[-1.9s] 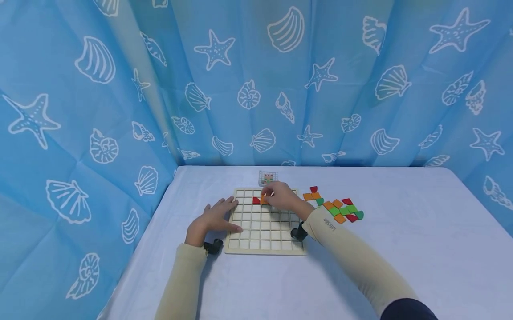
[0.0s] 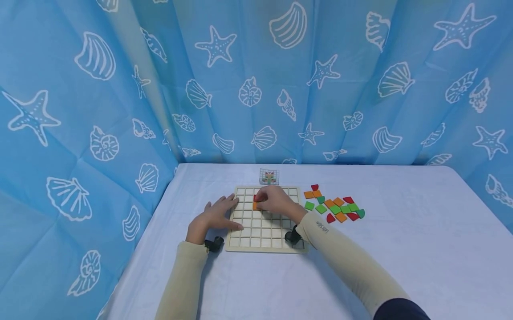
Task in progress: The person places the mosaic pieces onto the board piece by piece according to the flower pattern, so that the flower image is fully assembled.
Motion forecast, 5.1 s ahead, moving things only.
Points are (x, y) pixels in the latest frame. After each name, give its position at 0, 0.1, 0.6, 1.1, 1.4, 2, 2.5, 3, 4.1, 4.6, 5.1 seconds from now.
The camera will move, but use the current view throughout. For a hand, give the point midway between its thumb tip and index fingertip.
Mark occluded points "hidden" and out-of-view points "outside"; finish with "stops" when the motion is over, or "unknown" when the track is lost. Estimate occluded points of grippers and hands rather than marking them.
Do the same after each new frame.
orange square tile: (309, 195) (309, 195) (309, 195) hidden hidden hidden (308, 194) (308, 194) (309, 194) (310, 185) (311, 184)
right hand: (260, 202) (261, 202) (272, 200) (283, 199) (288, 198) (301, 194) (308, 192) (308, 192) (308, 193) (310, 183) (309, 184)

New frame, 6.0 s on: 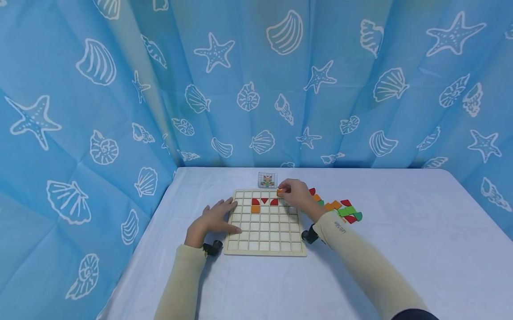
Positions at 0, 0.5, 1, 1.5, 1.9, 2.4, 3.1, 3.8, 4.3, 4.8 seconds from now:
orange square tile: (281, 192) (266, 204) (264, 209) stops
right hand: (281, 191) (269, 201) (268, 206) (268, 207) (268, 207) (269, 208) (271, 202) (282, 202) (296, 197) (308, 194)

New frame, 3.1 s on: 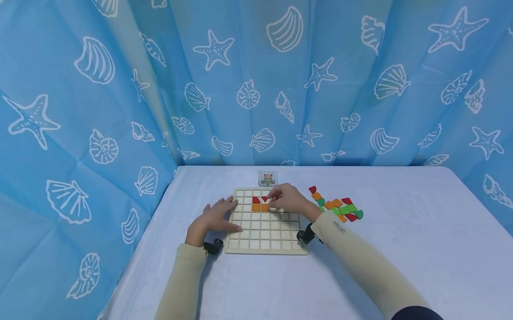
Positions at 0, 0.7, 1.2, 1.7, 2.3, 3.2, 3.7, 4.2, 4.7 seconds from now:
right hand: (271, 201) (283, 200) (297, 196) (309, 193) (317, 194) stops

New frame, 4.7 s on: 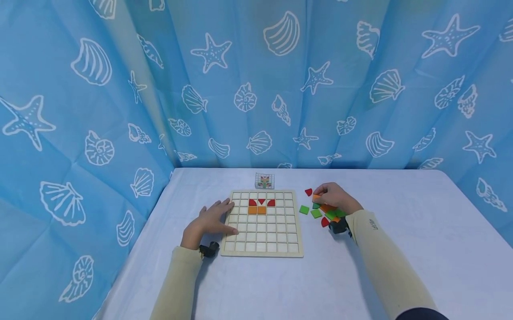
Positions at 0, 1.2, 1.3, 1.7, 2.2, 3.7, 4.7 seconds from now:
orange square tile: (317, 198) (316, 197) (316, 195) (321, 188) (318, 190) (273, 206) (270, 210)
right hand: (315, 196) (314, 195) (314, 194) (320, 187) (313, 191) (274, 203) (275, 209)

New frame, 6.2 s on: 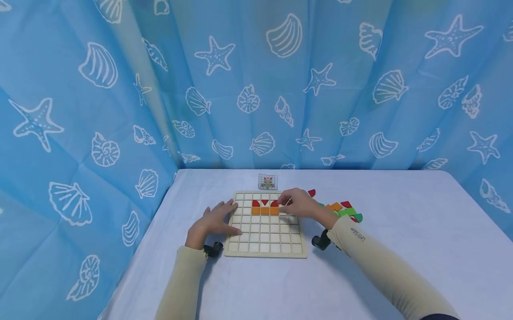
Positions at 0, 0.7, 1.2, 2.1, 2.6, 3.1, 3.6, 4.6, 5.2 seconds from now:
orange square tile: (329, 208) (329, 208) (328, 209) (326, 202) (326, 198) (329, 198) (330, 198) (327, 186) (317, 183)
right hand: (282, 206) (322, 197) (329, 206) (323, 201) (324, 197) (328, 197) (328, 196) (324, 185) (316, 185)

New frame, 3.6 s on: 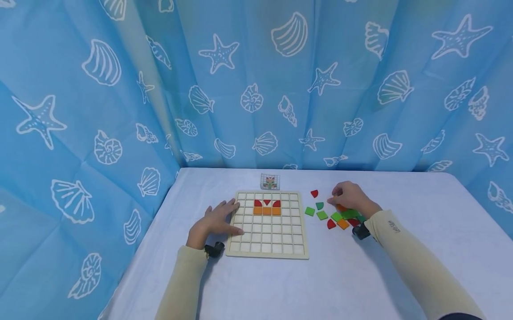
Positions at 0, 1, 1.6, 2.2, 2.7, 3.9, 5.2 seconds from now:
orange square tile: (333, 199) (329, 187) (320, 184) (298, 191) (283, 198) (271, 209) (265, 218)
right hand: (331, 197) (327, 185) (319, 186) (298, 190) (283, 197) (273, 204) (269, 217)

